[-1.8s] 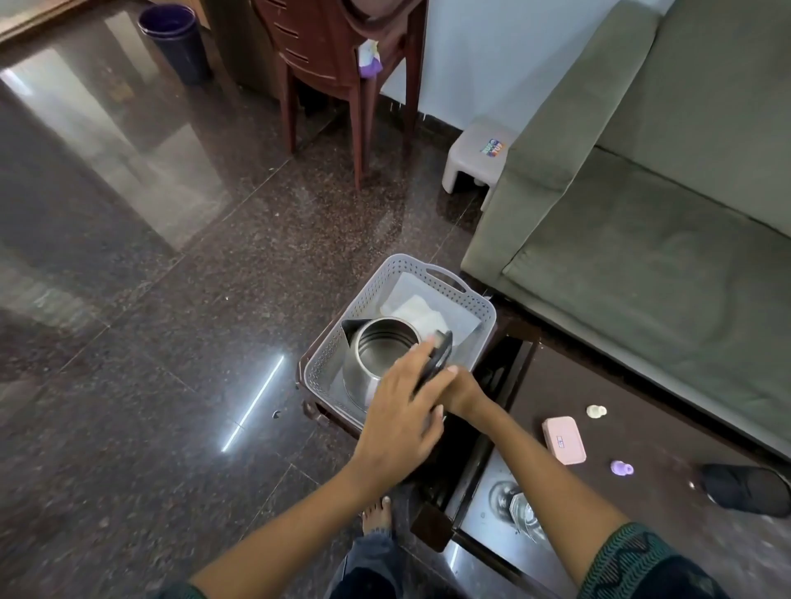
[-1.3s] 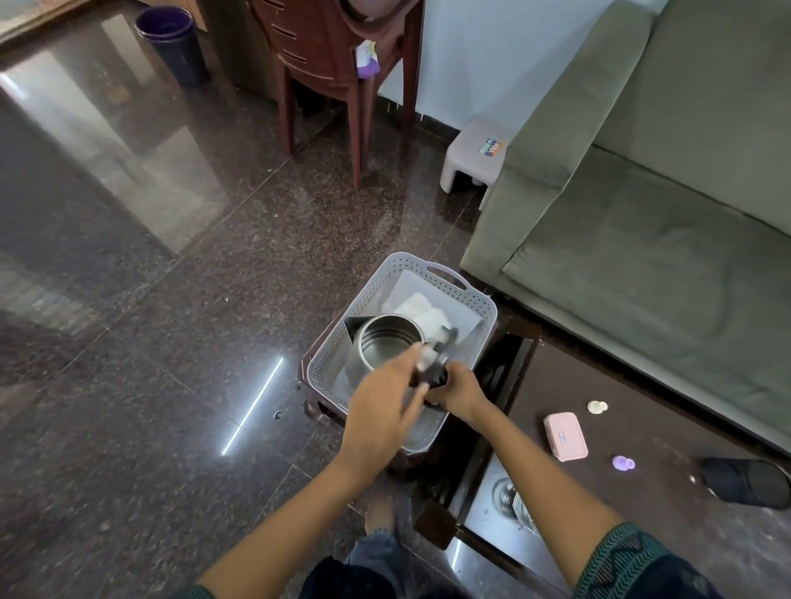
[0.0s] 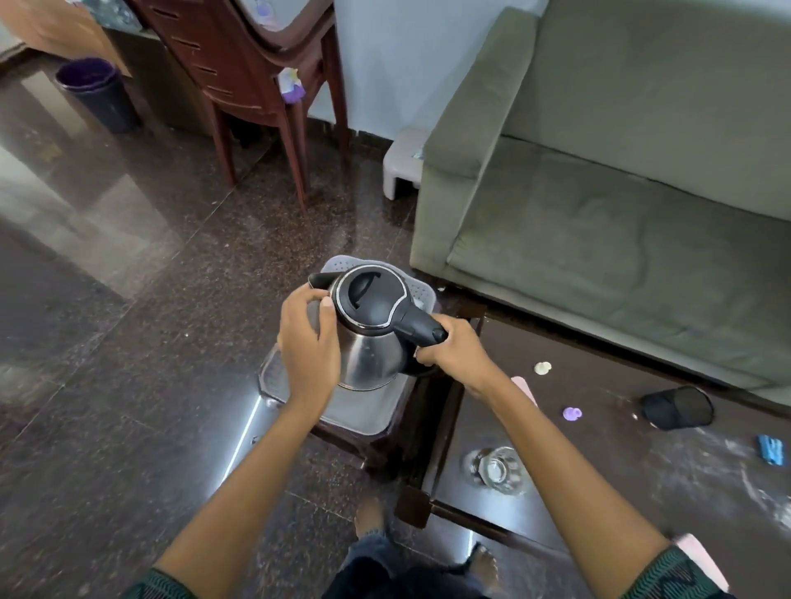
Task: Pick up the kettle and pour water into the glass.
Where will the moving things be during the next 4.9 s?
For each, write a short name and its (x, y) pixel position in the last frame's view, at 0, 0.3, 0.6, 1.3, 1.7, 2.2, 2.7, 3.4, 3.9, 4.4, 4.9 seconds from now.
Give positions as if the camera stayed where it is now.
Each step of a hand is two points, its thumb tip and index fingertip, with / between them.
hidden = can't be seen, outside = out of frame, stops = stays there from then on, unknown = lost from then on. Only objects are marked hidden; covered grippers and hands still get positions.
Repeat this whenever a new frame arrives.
steel kettle with black lid and handle: (373, 327) (513, 362) (633, 428) (616, 487) (605, 486) (598, 487) (599, 485) (604, 485) stops
left hand: (325, 300)/(331, 293) (453, 330)/(444, 306) (548, 388)/(550, 366) (508, 472)/(501, 440) (520, 506)/(500, 432) (514, 498)/(504, 437) stops
right hand: (418, 360)/(414, 342) (577, 398)/(579, 380) (709, 460)/(709, 443) (624, 496)/(665, 493) (597, 493)/(638, 492) (589, 492)/(621, 491) (590, 492)/(627, 491) (602, 497)/(637, 494) stops

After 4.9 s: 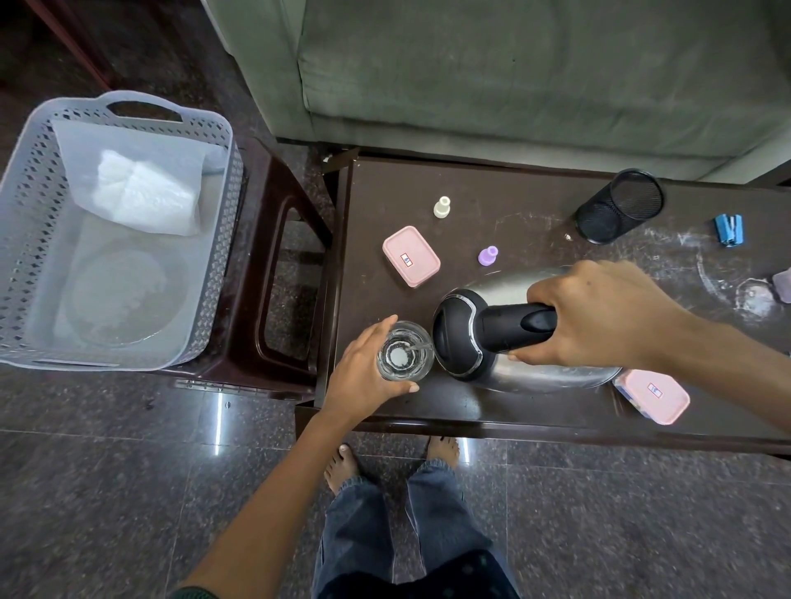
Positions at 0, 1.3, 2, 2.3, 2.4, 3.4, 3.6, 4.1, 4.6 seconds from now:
right hand: (510, 347)/(564, 326) (507, 347)/(554, 326) (512, 350)/(553, 326) (510, 350)/(558, 326) (507, 351)/(552, 326) (504, 348)/(543, 323) (504, 349)/(542, 323) (506, 348)/(552, 321) (504, 346)/(549, 318)

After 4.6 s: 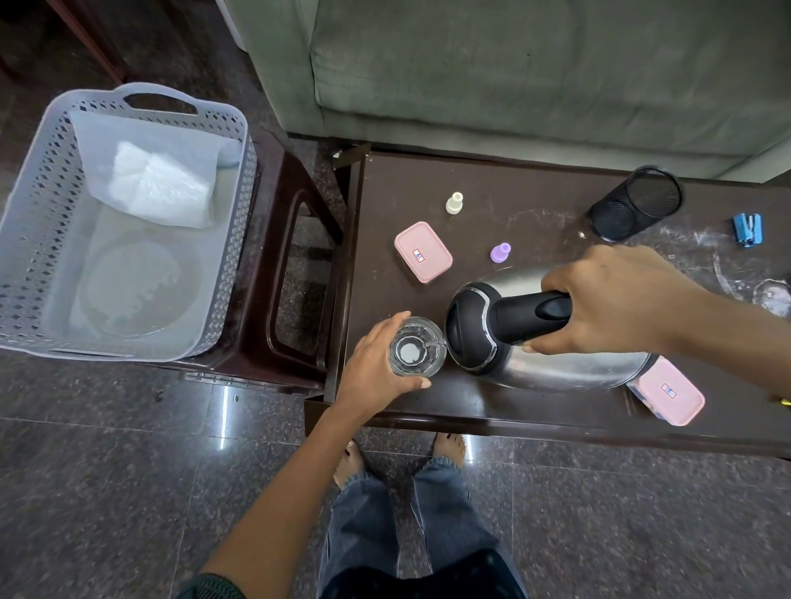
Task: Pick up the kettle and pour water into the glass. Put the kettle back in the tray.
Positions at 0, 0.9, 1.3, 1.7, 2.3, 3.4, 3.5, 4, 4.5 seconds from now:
steel kettle with black lid and handle: (534, 326) (527, 325) (526, 324) (527, 326) (527, 319) (531, 330) (535, 326) (403, 263) (119, 247)
left hand: (431, 384)/(409, 312) (431, 384)/(408, 313) (432, 384)/(408, 312) (432, 385)/(408, 312) (430, 383)/(406, 312) (433, 390)/(404, 308) (426, 380)/(393, 301) (200, 218)/(237, 209) outside
right hand: (522, 342)/(569, 314) (516, 342)/(563, 313) (519, 342)/(574, 312) (519, 344)/(574, 315) (519, 333)/(570, 304) (614, 334)/(643, 318) (622, 330)/(662, 313) (454, 237)/(517, 198) outside

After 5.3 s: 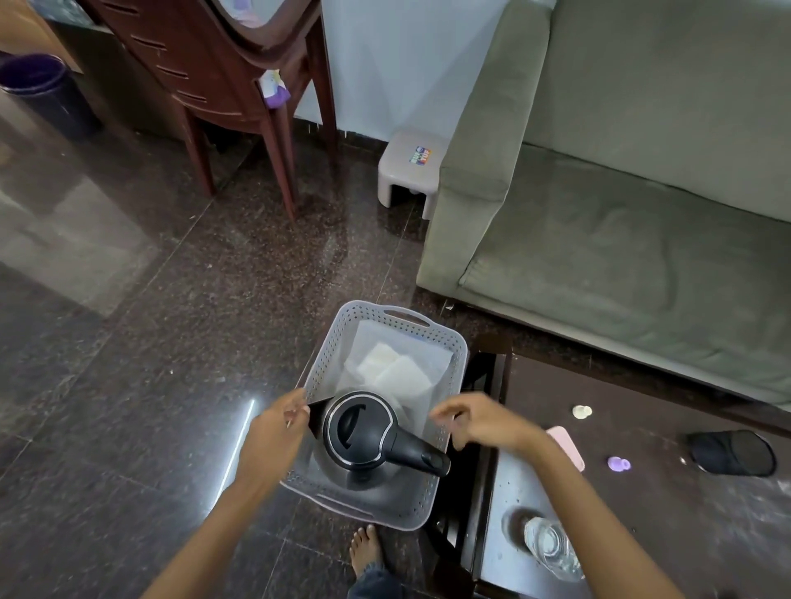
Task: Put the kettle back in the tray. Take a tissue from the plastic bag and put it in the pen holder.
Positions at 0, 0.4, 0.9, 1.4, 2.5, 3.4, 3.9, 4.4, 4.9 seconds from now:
translucent plastic zip bag with blue seal: (398, 364) (390, 365) (523, 355) (748, 528) (749, 549) (725, 552) (719, 556) (689, 550) (686, 553)
left hand: (305, 406)/(315, 392) (340, 380)/(347, 361) (491, 351)/(451, 313) (742, 525)/(705, 507) (694, 527)/(700, 531) (686, 528)/(682, 521) (651, 514)/(663, 515) (606, 523)/(610, 530) (590, 523)/(583, 523)
right hand: (449, 442)/(429, 425) (427, 357)/(421, 348) (547, 387)/(550, 380) (764, 543)/(764, 542) (716, 552)/(715, 538) (670, 532)/(662, 531) (673, 556)/(679, 571) unknown

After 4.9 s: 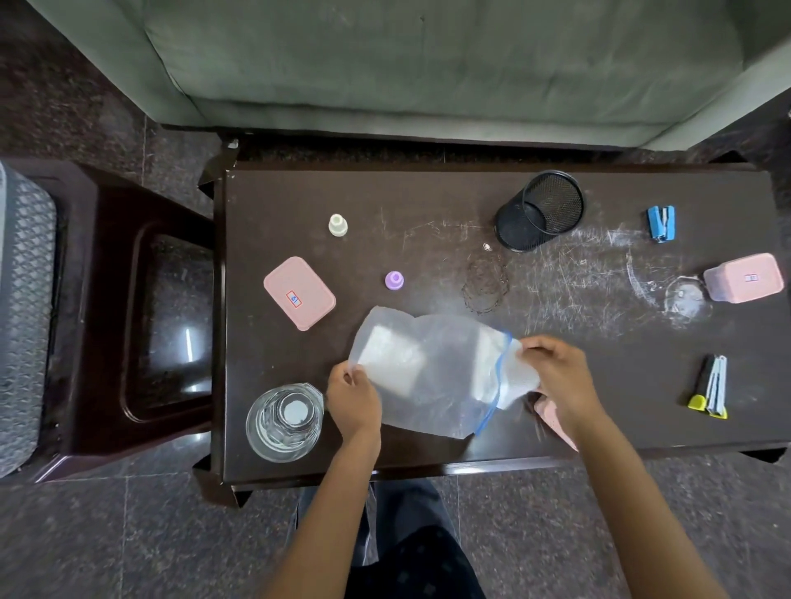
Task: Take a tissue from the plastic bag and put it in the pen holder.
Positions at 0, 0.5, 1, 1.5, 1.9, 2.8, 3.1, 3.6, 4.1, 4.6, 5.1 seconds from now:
translucent plastic zip bag with blue seal: (433, 373) (436, 371) (450, 369) (450, 369) (450, 369) (450, 369) (450, 369) (450, 369) (450, 369) (450, 369) (424, 360)
white tissue: (504, 369) (495, 342) (440, 309) (427, 315) (438, 325) (448, 321) (433, 325) (438, 315) (450, 315) (461, 317) (634, 185)
left hand: (354, 368)/(356, 368) (395, 378)/(365, 330) (427, 323)/(436, 316) (390, 291)/(404, 278) (372, 273)/(389, 271) (413, 308)/(413, 309) (432, 310)/(437, 315) (430, 303)/(432, 304) (440, 316)/(443, 291) (424, 316)/(432, 301) (447, 386)/(429, 342)
right hand: (517, 357)/(508, 352) (510, 321)/(507, 318) (459, 296)/(457, 301) (462, 332)/(456, 316) (449, 306)/(450, 312) (496, 298)/(492, 294) (430, 310)/(433, 309) (457, 308)/(442, 307) (470, 290)/(462, 251) (504, 312)/(501, 297) (685, 190)/(685, 190)

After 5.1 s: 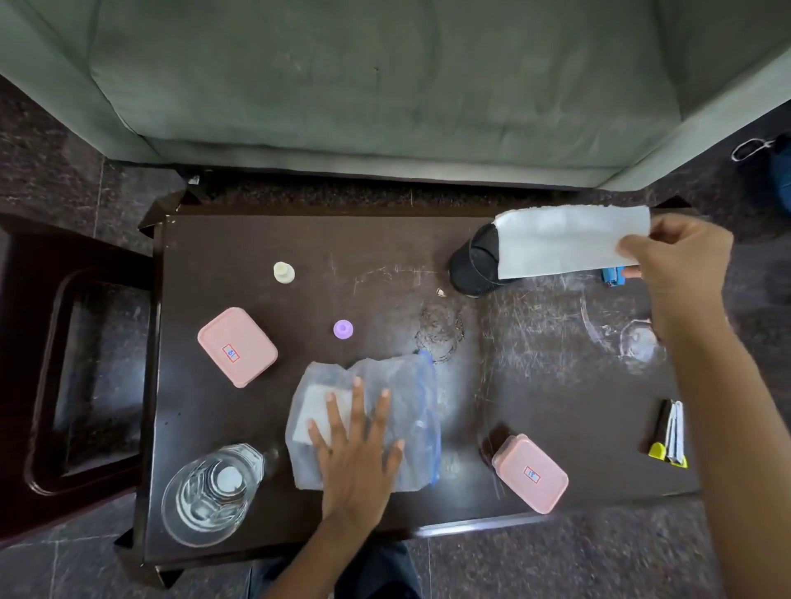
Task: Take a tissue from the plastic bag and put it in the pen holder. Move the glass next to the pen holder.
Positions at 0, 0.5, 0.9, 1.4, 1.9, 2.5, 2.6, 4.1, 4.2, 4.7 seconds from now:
clear drinking glass: (213, 494) (213, 494) (213, 494) (213, 494) (223, 493) (298, 429) (356, 403) (468, 313) stops
translucent plastic zip bag with blue seal: (365, 422) (333, 406) (336, 406) (329, 412) (352, 411) stops
white tissue: (571, 241) (532, 242) (511, 245) stops
black mesh pen holder: (477, 262) (477, 262) (477, 262) (477, 262) (477, 262) (477, 262) (477, 262) (520, 312) (520, 311) (514, 311)
left hand: (397, 444)/(380, 394) (364, 422)/(347, 380) (380, 407)/(371, 366) (295, 431)/(304, 404) (242, 525)/(220, 442) (308, 477)/(313, 369) (369, 441)/(363, 329) (474, 343)/(468, 252) (475, 341)/(466, 253) (459, 353)/(425, 274)
right hand: (621, 246)/(620, 247) (579, 239)/(574, 225) (537, 245)/(548, 213) (350, 424)/(338, 402) (302, 460)/(291, 440) (474, 374)/(527, 341) (486, 333)/(567, 311) (489, 331)/(530, 294) (490, 329)/(528, 293) (493, 358)/(567, 328)

